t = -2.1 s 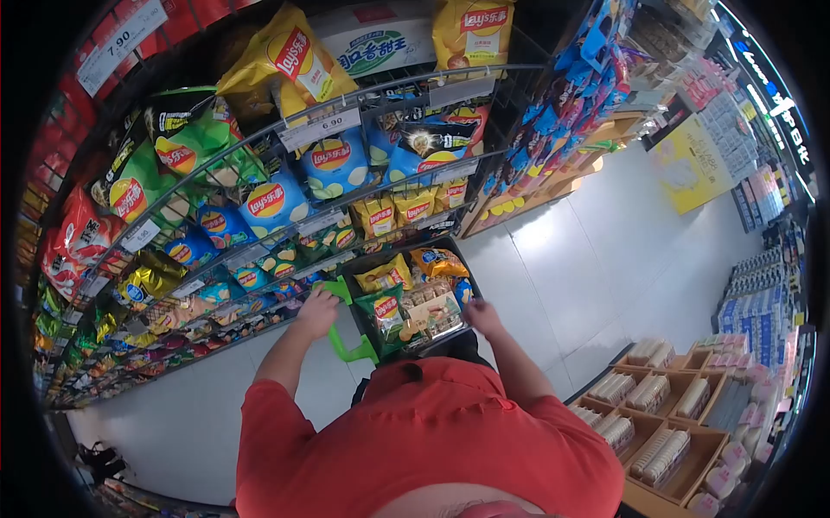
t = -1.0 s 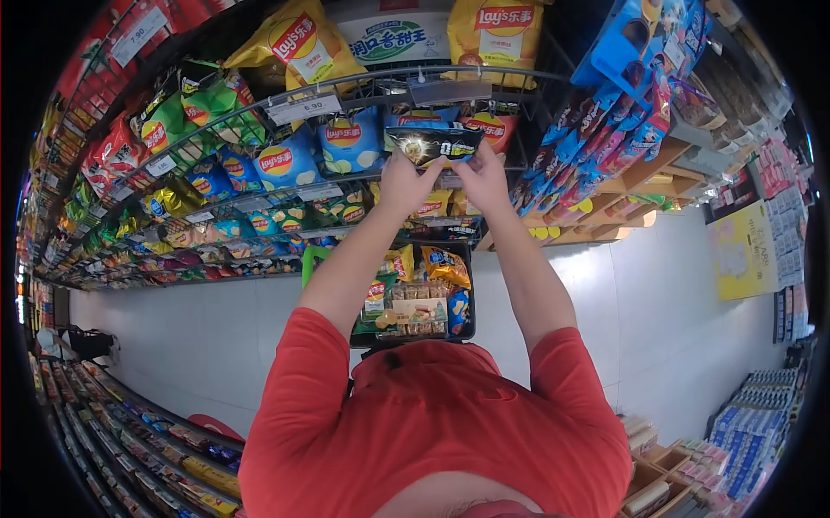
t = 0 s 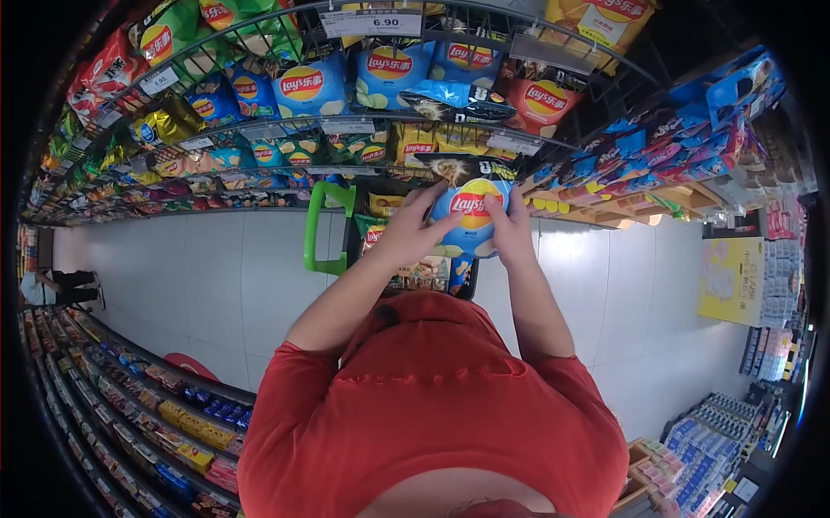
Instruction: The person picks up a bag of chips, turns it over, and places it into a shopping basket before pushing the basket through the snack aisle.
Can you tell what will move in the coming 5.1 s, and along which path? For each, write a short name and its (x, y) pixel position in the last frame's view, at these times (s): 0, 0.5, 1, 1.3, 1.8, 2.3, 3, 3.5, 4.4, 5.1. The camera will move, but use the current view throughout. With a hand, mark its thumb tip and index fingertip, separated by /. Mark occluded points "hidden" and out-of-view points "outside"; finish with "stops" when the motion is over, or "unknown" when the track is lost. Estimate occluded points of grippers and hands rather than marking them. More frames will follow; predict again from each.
blue and black Lay's chip bag: (468, 205) (445, 230) (451, 247) (455, 250) (441, 241) (439, 242) (441, 246) (454, 257) (446, 242) (407, 247)
left hand: (456, 215)/(440, 192) (430, 233)/(418, 212) (421, 269)/(412, 235) (420, 277)/(410, 249) (417, 255)/(409, 238) (415, 257)/(402, 234) (429, 269)/(411, 241) (449, 276)/(441, 262) (421, 272)/(385, 246) (357, 248)/(410, 237)
right hand: (483, 198)/(491, 176) (459, 223)/(461, 207) (451, 276)/(462, 235) (449, 276)/(458, 241) (445, 253)/(450, 236) (445, 254)/(446, 241) (449, 262)/(451, 246) (471, 269)/(471, 253) (448, 267)/(459, 253) (435, 279)/(434, 258)

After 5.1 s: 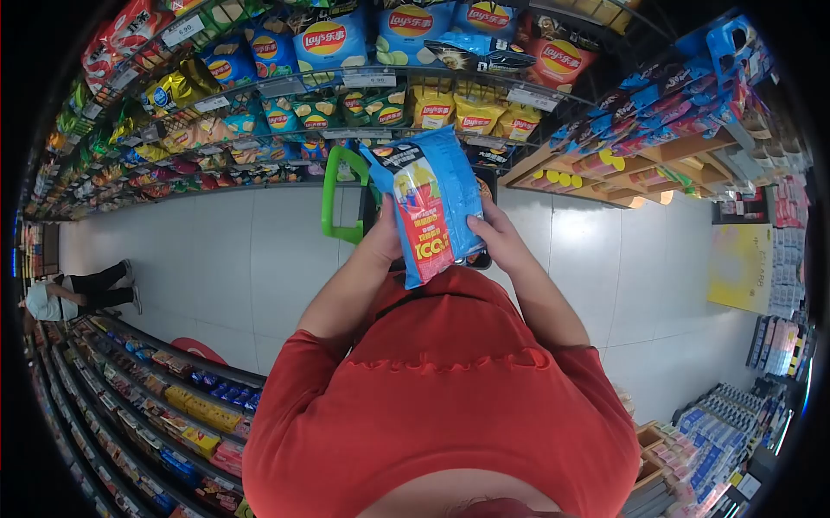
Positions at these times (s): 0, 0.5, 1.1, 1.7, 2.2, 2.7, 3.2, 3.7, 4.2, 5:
blue and black Lay's chip bag: (427, 205) (461, 186) (462, 193) (464, 204) (463, 207) (483, 191) (481, 200) (484, 202) (474, 210) (474, 217)
left hand: (380, 188)/(434, 181) (445, 216)/(442, 197) (446, 224)/(449, 217) (439, 213)/(443, 207) (439, 213)/(441, 222) (458, 231)/(453, 220) (438, 220)/(451, 226) (442, 224)/(451, 225) (449, 237)/(451, 235) (454, 246)/(453, 242)
right hand: (462, 220)/(460, 201) (477, 210)/(478, 200) (479, 216)/(481, 202) (479, 228)/(479, 222) (482, 219)/(478, 217) (501, 210)/(493, 213) (497, 213)/(493, 223) (500, 215)/(493, 217) (488, 221)/(483, 226) (487, 229)/(487, 232)

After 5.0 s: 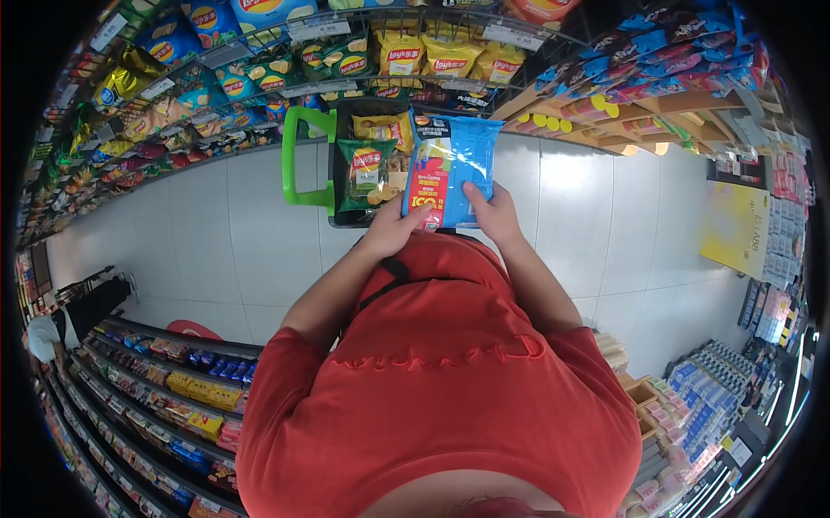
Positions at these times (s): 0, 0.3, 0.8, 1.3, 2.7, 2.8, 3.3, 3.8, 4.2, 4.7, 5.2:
blue and black Lay's chip bag: (450, 170) (450, 170) (435, 180) (421, 168) (429, 201) (428, 195) (433, 189) stops
left hand: (427, 205)/(427, 199) (425, 207)/(427, 199) (424, 185)/(414, 167) (402, 171)/(402, 164) (427, 200)/(405, 199) (429, 193)/(406, 194) (421, 196)/(391, 189) (385, 276)/(373, 276) (367, 272)/(358, 266) (301, 359)/(296, 359) (276, 254)/(271, 243)
right hand: (465, 184)/(466, 186) (463, 187)/(465, 187) (441, 206)/(454, 193) (463, 179)/(453, 183) (444, 216)/(450, 204) (441, 208)/(444, 202) (443, 197)/(447, 193) (428, 225)/(439, 224) (428, 222)/(436, 216) (412, 260)/(421, 256) (364, 225)/(376, 221)

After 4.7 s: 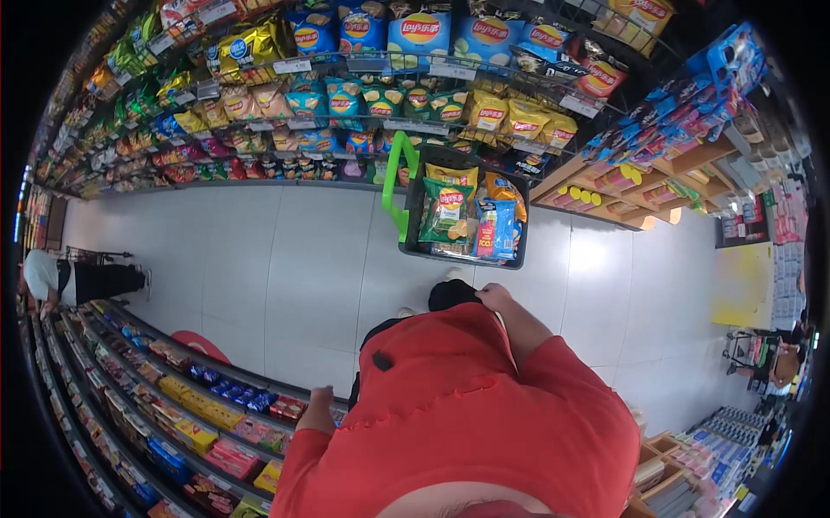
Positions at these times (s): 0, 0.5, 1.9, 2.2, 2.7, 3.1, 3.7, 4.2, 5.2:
black shopping basket with green handle: (467, 211) (467, 211) (451, 198) (436, 199) (402, 199) (380, 193) (320, 185) (279, 190) (215, 187)
left hand: (335, 385)/(328, 385) (357, 255)/(351, 247) (373, 167)/(377, 165) (354, 166)/(359, 162) (312, 169)/(317, 165) (285, 171)/(293, 167) (235, 179)/(244, 176) (202, 175)/(208, 173) (156, 179)/(160, 177)
right hand: (475, 291)/(482, 292) (437, 253)/(445, 254) (366, 180)/(377, 182) (350, 183)/(363, 181) (302, 182)/(318, 177) (280, 185)/(292, 181) (230, 190)/(236, 192) (199, 188)/(206, 187) (151, 187)/(154, 190)

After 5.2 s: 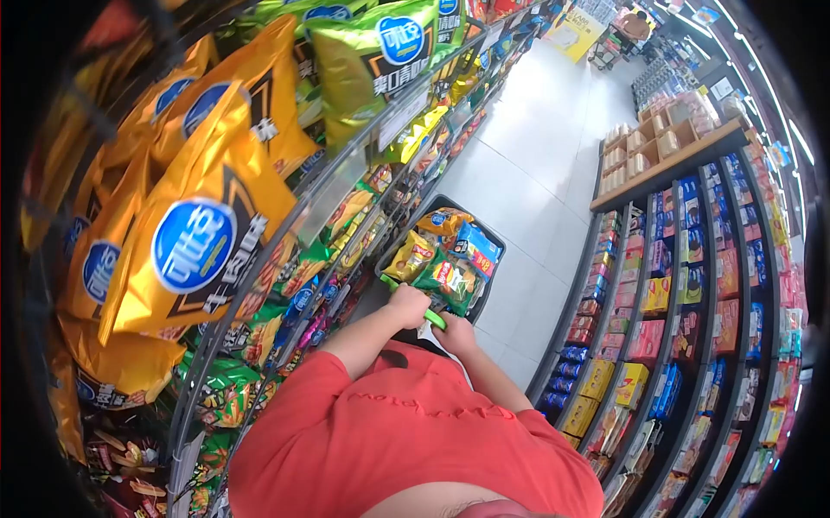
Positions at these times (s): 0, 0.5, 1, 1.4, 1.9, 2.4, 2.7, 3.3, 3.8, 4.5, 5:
black shopping basket with green handle: (442, 259) (435, 280) stops
left hand: (421, 318)/(418, 311) (410, 341)/(405, 332) (415, 348)/(410, 339) stops
right hand: (433, 326)/(439, 322) (422, 352)/(426, 342) stops

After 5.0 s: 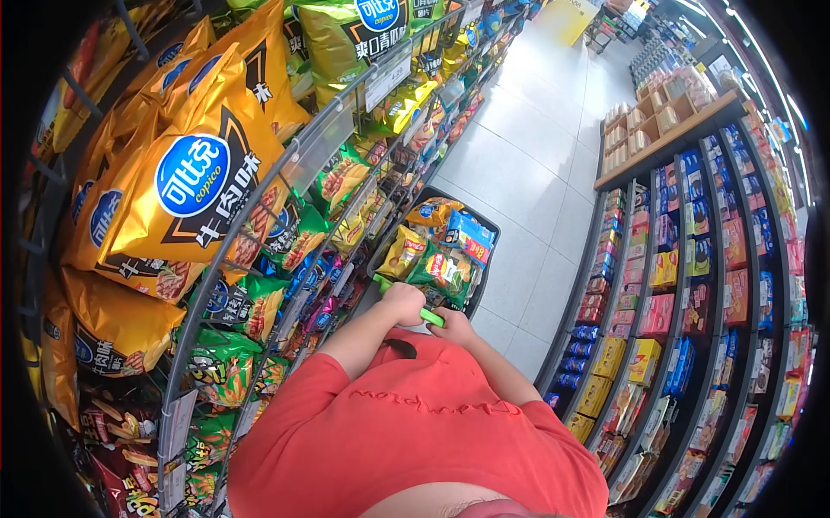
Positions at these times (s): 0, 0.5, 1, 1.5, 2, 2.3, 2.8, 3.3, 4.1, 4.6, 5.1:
black shopping basket with green handle: (437, 250) (436, 249) (440, 250) (454, 255) (454, 258) (446, 267) (423, 286) (405, 318) (386, 380) (367, 403) (344, 434)
left hand: (418, 319)/(412, 311) (417, 319)/(411, 311) (419, 320)/(411, 310) (415, 327)/(409, 317) (412, 327)/(406, 317) (416, 327)/(411, 317) (413, 347)/(409, 335) (392, 383)/(388, 371) (368, 431)/(366, 423) (359, 450)/(357, 442) (335, 472)/(333, 465)
right hand: (428, 327)/(431, 316) (427, 327)/(430, 317) (427, 324)/(429, 316) (432, 331)/(428, 319) (434, 333)/(429, 323) (431, 334)/(429, 323) (420, 349)/(427, 338) (399, 386)/(407, 379) (380, 438)/(387, 429) (370, 455)/(376, 447) (342, 479)/(349, 474)

